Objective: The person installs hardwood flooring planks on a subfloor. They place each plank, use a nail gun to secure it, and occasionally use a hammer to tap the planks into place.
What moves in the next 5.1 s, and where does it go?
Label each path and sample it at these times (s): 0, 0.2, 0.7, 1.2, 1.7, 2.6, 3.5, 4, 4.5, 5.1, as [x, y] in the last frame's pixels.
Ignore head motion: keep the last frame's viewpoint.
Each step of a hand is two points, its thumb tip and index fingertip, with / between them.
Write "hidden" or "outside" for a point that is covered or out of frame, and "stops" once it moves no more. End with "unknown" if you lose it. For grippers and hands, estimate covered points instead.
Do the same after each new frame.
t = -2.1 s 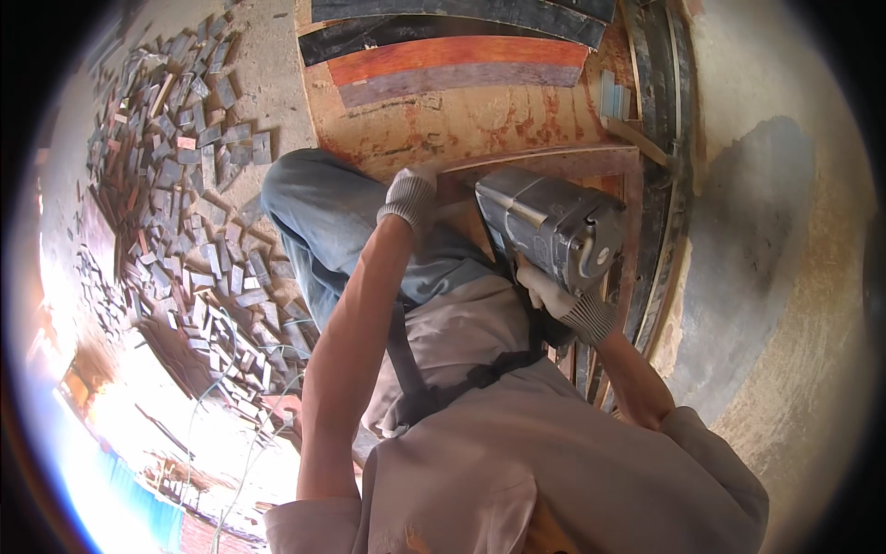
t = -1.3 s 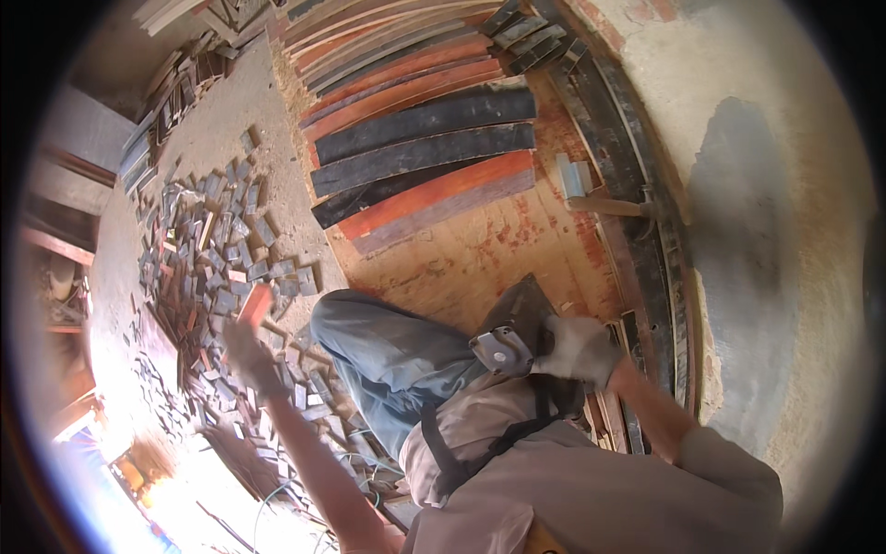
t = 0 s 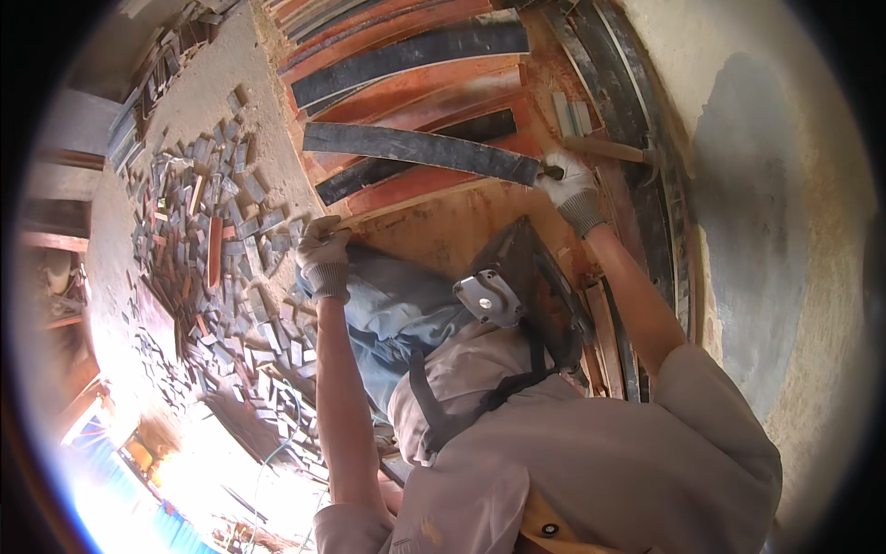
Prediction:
purplish-brown plank: [422, 198] [420, 208] [430, 209] [457, 200] [459, 198] [456, 208] [456, 209] [452, 209] [482, 201] [492, 193]
black plank: [422, 147] [422, 164] [472, 179] [467, 220] [463, 215] [461, 222] [462, 223] [459, 225] [479, 215] [479, 217]
left hand: [344, 231]/[336, 219] [352, 238]/[344, 229] [367, 233]/[360, 225] [357, 228]/[350, 231] [357, 231]/[352, 235] [361, 246]/[347, 241] [368, 247]/[352, 241] [363, 246]/[351, 239] [464, 207]/[459, 198] [462, 206]/[458, 200]
right hand: [528, 175]/[539, 155] [524, 192]/[536, 171] [590, 179]/[598, 156] [570, 185]/[567, 178] [561, 189]/[562, 181] [559, 188]/[560, 183] [557, 182]/[562, 182] [553, 183]/[560, 182] [550, 185]/[558, 186] [521, 324]/[543, 266]

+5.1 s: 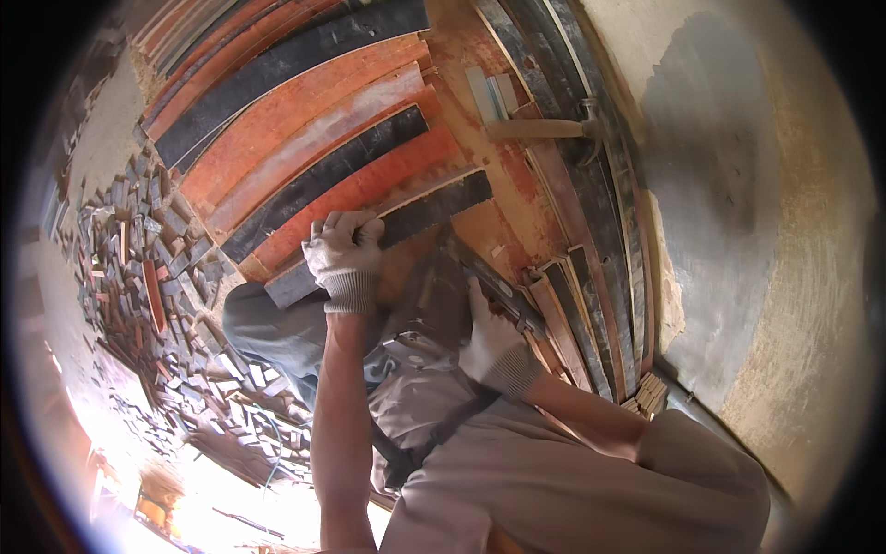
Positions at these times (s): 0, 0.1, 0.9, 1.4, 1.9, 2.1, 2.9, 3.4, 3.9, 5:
gray nail gun: [436, 302] [445, 304] [570, 209] [562, 214] [529, 222] [504, 225] [537, 247] [510, 267] [495, 271] [521, 286]
purplish-brown plank: [408, 194] [410, 189] [410, 189] [404, 191] [394, 195] [388, 198] [407, 196] [439, 195] [433, 202] [425, 193]
black plank: [399, 224] [396, 223] [397, 224] [395, 224] [396, 223] [396, 223] [407, 228] [433, 226] [424, 232] [435, 216]
left hand: [375, 224]/[369, 218] [374, 221]/[368, 217] [373, 221]/[369, 219] [374, 220]/[370, 219] [376, 220]/[372, 219] [377, 219]/[371, 218] [318, 260]/[320, 255] [377, 286]/[361, 262] [391, 285]/[365, 261] [365, 281]/[344, 258]
right hand: [462, 340]/[476, 277] [470, 333]/[481, 282] [543, 265]/[552, 280] [536, 273]/[544, 291] [515, 281]/[521, 296] [492, 284]/[505, 306] [511, 297]/[521, 321] [490, 316]/[499, 326] [477, 325]/[489, 332] [504, 349]/[509, 316]

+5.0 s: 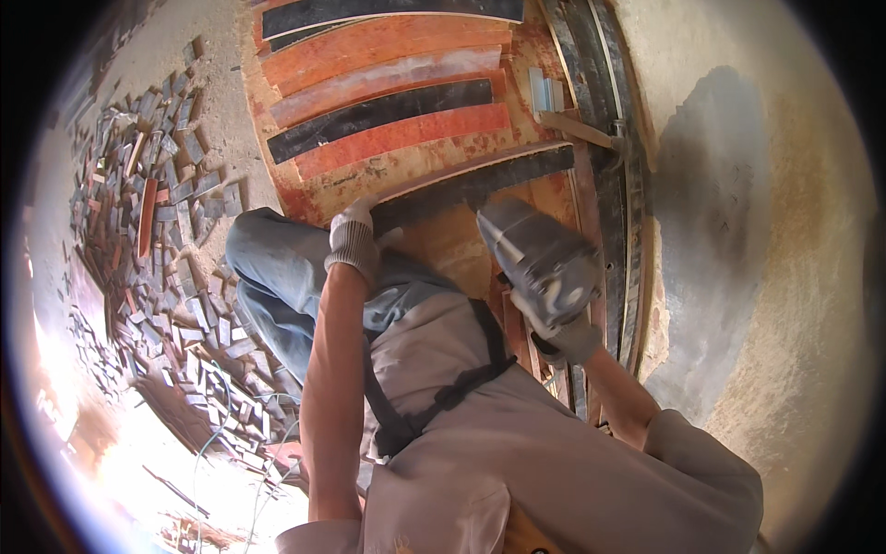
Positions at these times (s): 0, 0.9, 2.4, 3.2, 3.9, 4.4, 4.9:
gray nail gun: [540, 260] [524, 253] [460, 235] stops
purplish-brown plank: [464, 165] [409, 177] [206, 205] stops
black plank: [468, 187] [414, 202] [196, 209] stops
red-orange plank: [401, 134] [401, 134] [393, 165] [371, 171] [410, 141] [331, 167] [413, 146]
black plank: [379, 112] [379, 112] [390, 139] [425, 149] [436, 120] [434, 134] [434, 169]
left hand: [385, 231]/[372, 203] [313, 227]/[300, 202] [303, 196]/[284, 174] [307, 181]/[300, 178] [295, 167]/[290, 172] [295, 172]/[290, 175] [301, 168]/[288, 178]
right hand: [515, 316]/[524, 286] [512, 291]/[529, 252] [487, 129]/[486, 101] [549, 149]/[553, 133] [546, 154]/[531, 159] [551, 141]/[545, 132] [547, 172]/[545, 157]

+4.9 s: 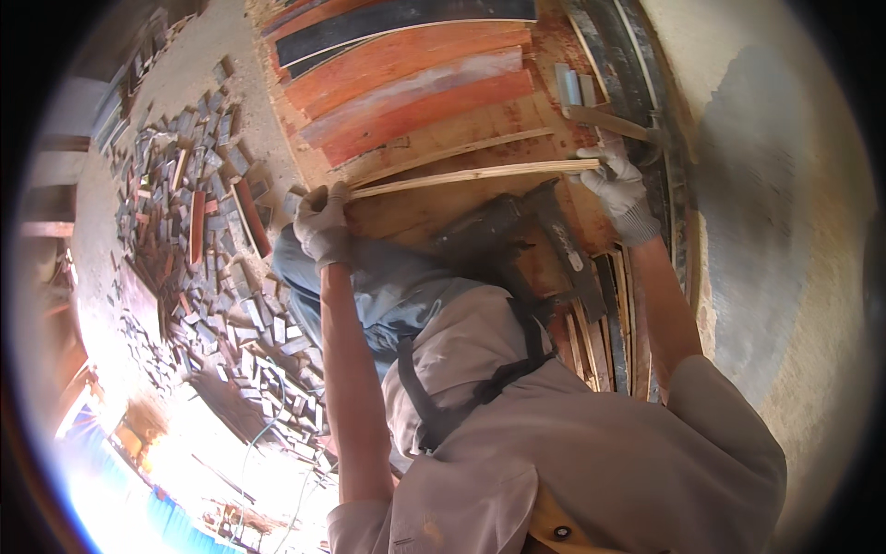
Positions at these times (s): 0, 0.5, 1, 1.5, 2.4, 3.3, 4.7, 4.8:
red-orange plank: [446, 154] [442, 155] [440, 161] [444, 177] [444, 175] [440, 180] [466, 170] [465, 170]
black plank: [468, 176] [463, 186] [463, 207] [463, 205] [449, 190] [445, 196] [472, 187] [472, 187]
left hand: [339, 182]/[329, 191] [333, 191]/[333, 196] [330, 200]/[335, 188] [340, 207]/[334, 191] [345, 209]/[330, 199] [335, 216]/[320, 211] [449, 183]/[440, 166] [452, 183]/[445, 169]
right hand: [583, 172]/[579, 155] [582, 157]/[581, 143] [576, 159]/[572, 151] [584, 176]/[579, 168] [550, 172]/[550, 169] [546, 175]/[548, 167] [538, 169]/[544, 169] [538, 170]/[544, 170]

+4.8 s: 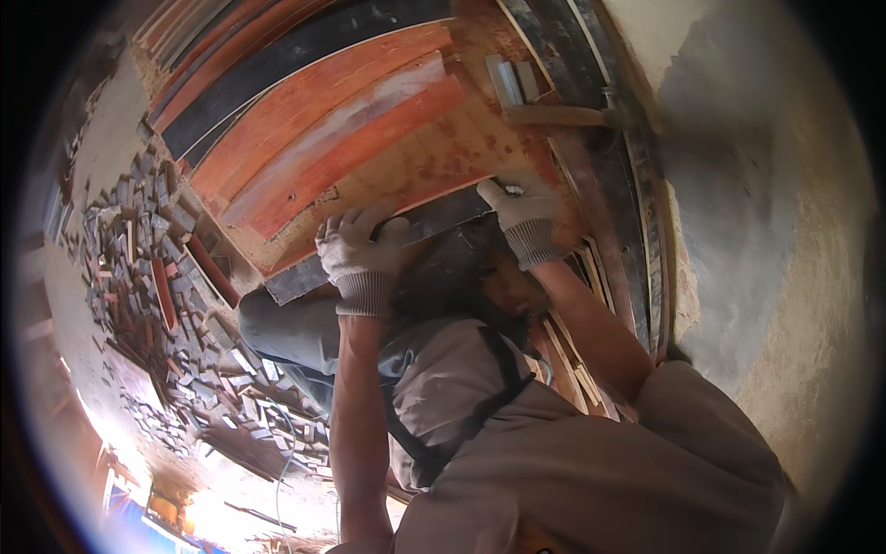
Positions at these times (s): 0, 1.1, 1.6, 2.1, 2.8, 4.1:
gray nail gun: [451, 270] [579, 236] [585, 229] [553, 232] [528, 241] [534, 268]
red-orange plank: [404, 205] [414, 202] [413, 200] [411, 201] [384, 208] [462, 183]
black plank: [415, 222] [415, 219] [417, 217] [418, 216] [387, 230] [457, 211]
left hand: [392, 226]/[382, 212] [395, 215]/[388, 211] [397, 216]/[389, 212] [398, 216]/[391, 213] [302, 232]/[277, 255] [378, 247]/[377, 244]
right hand: [484, 184]/[490, 180] [561, 292]/[563, 303] [566, 272]/[563, 287] [537, 290]/[539, 302] [518, 290]/[531, 308] [515, 310]/[524, 329]

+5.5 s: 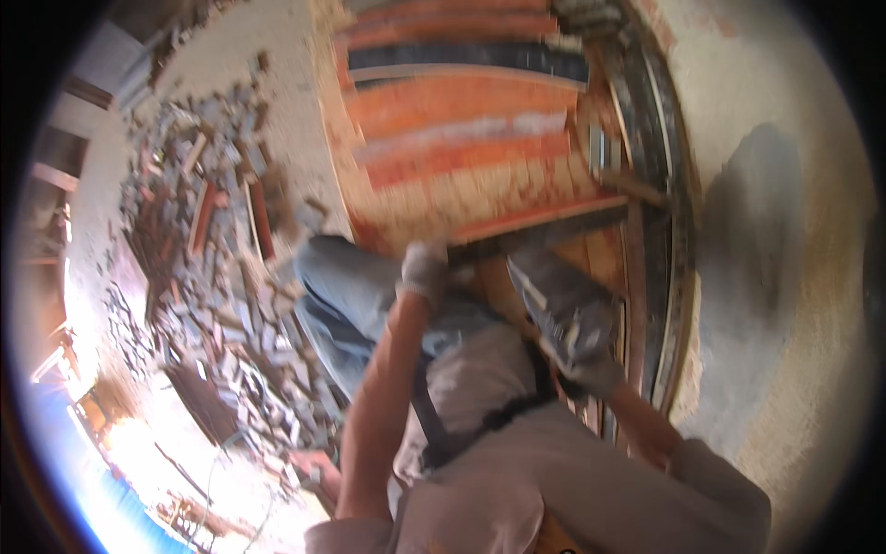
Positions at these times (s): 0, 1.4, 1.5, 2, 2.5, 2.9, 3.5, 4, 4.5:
gray nail gun: [561, 302] [514, 290] stops
red-orange plank: [537, 217] [191, 301] stops
black plank: [537, 235] [185, 303] stops
red-orange plank: [468, 157] [468, 192] [464, 192] [460, 191] [443, 193] [462, 187] [466, 190] [468, 183] [463, 196]
black plank: [468, 58] [468, 58] [468, 58] [477, 49] [517, 179] [493, 195] [488, 215] [472, 198] [466, 210]
left hand: [454, 265]/[444, 240] [371, 219]/[360, 207] [372, 217]/[361, 205] [377, 221]/[357, 206] [364, 210]/[355, 208] [365, 209]/[354, 207] [355, 214]/[352, 217] [349, 215]/[346, 217] [362, 228]/[350, 223]
right hand: [546, 359]/[547, 322] [564, 180]/[562, 161] [578, 151]/[581, 127] [574, 97]/[574, 75] [603, 197]/[602, 176] [594, 219]/[589, 207] [590, 198]/[585, 186] [565, 179]/[568, 169] [559, 188]/[561, 179]

